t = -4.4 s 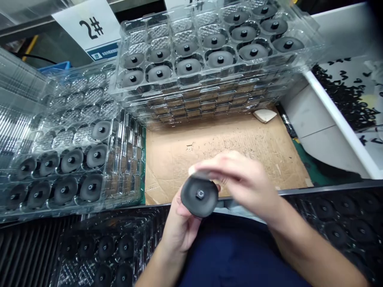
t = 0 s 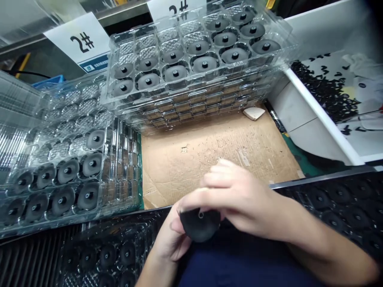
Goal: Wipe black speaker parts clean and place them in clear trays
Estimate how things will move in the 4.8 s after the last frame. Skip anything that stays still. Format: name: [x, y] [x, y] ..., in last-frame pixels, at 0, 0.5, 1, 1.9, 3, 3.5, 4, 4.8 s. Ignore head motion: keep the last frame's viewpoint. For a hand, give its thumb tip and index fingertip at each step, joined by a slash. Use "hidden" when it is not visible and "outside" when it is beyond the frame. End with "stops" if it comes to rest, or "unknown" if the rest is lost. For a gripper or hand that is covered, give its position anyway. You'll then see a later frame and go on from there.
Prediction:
black oval speaker part: [200, 218] [192, 207] [197, 215] [176, 191] [204, 194] [121, 246] outside hidden
white triangular sponge: hidden [213, 175] [170, 198] [213, 179] [209, 176] stops
left hand: [191, 215]/[201, 207] [174, 204]/[203, 188] [188, 201]/[203, 182] [171, 198]/[174, 175] [205, 204]/[198, 180] [111, 258]/[117, 256] outside [181, 173]/[187, 166]
right hand: [198, 205]/[178, 212] [213, 173]/[204, 171] [200, 188]/[180, 189] [215, 178]/[204, 175] [215, 198]/[206, 194] [217, 159]/[217, 163] [215, 163]/[214, 163] [287, 50]/[288, 35]

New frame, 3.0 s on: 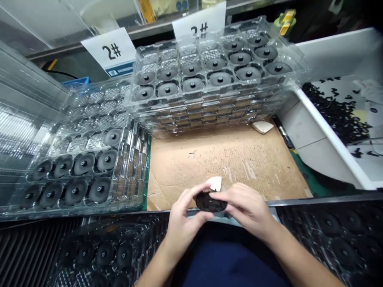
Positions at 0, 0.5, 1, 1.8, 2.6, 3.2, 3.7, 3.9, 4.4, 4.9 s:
black oval speaker part: [211, 201] [124, 245] outside hidden hidden hidden hidden hidden hidden hidden
white triangular sponge: [214, 184] [214, 184] [214, 184] [214, 184] [214, 184] [214, 184] [210, 178] [202, 180] [171, 186] [183, 202]
black oval speaker part: hidden hidden hidden hidden hidden [205, 197] [177, 192] [178, 192] [182, 203] [189, 205]
left hand: [211, 211]/[205, 187] [114, 255]/[119, 255] outside [188, 178]/[195, 173] [190, 177]/[195, 176] [193, 196]/[199, 180] [161, 197]/[171, 181] [165, 196]/[175, 179] [184, 201]/[189, 182] unknown
right hand: [222, 206]/[213, 202] [223, 169]/[223, 172] [221, 173]/[220, 173] [298, 77]/[299, 64] outside [208, 218]/[212, 177] [210, 183]/[203, 177] [201, 196]/[197, 196] [178, 198]/[166, 200] [201, 194]/[186, 202]

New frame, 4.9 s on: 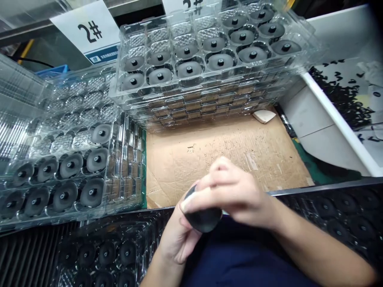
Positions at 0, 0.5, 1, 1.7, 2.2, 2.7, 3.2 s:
white triangular sponge: [188, 203] [229, 187] [236, 233] [201, 195] [220, 184] [229, 171] [185, 184]
black oval speaker part: [193, 202] [204, 206] [193, 203] [203, 213] [187, 202] [192, 200] hidden
right hand: [208, 193]/[191, 202] [230, 184]/[223, 180] [225, 218]/[215, 222] [225, 199]/[209, 192] [224, 181]/[216, 174] [230, 176]/[222, 166] [218, 192]/[194, 192]

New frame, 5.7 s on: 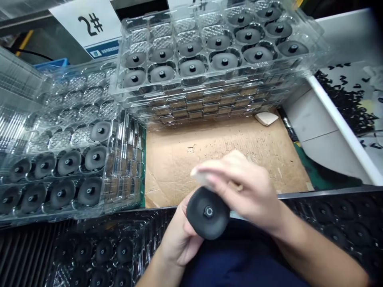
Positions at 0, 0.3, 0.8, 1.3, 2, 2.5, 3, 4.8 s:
white triangular sponge: [202, 177] [203, 184] [205, 199] [201, 202] [196, 211] [217, 192] hidden [185, 230]
black oval speaker part: [208, 212] [199, 206] [197, 209] [194, 212] [203, 201] [210, 206] [204, 226] hidden
left hand: [212, 224]/[211, 192] [188, 216]/[198, 184] unknown
right hand: [210, 183]/[195, 180] [217, 184]/[210, 180] [207, 200]/[188, 207] [221, 226]/[196, 208] [214, 228]/[191, 223] [228, 201]/[213, 196] [202, 212]/[182, 207] [208, 222]/[189, 222]

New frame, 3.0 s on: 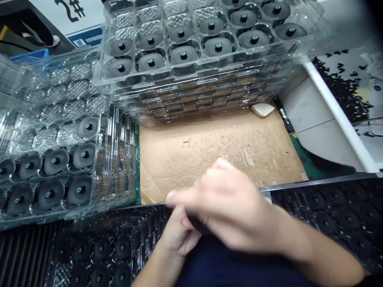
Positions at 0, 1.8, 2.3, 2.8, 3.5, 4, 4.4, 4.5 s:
white triangular sponge: hidden [180, 228] [211, 181] [158, 260] [169, 241] [204, 215] [197, 198] [195, 195]
black oval speaker part: [199, 222] hidden [196, 210] [195, 210] [181, 204] [188, 209] [186, 228] [186, 225]
right hand: [192, 208]/[174, 203] [200, 218]/[181, 218] [218, 180]/[210, 177] [181, 240]/[162, 235] [184, 230]/[166, 222] [209, 216]/[193, 214] [187, 210]/[171, 216] [188, 206]/[168, 213]

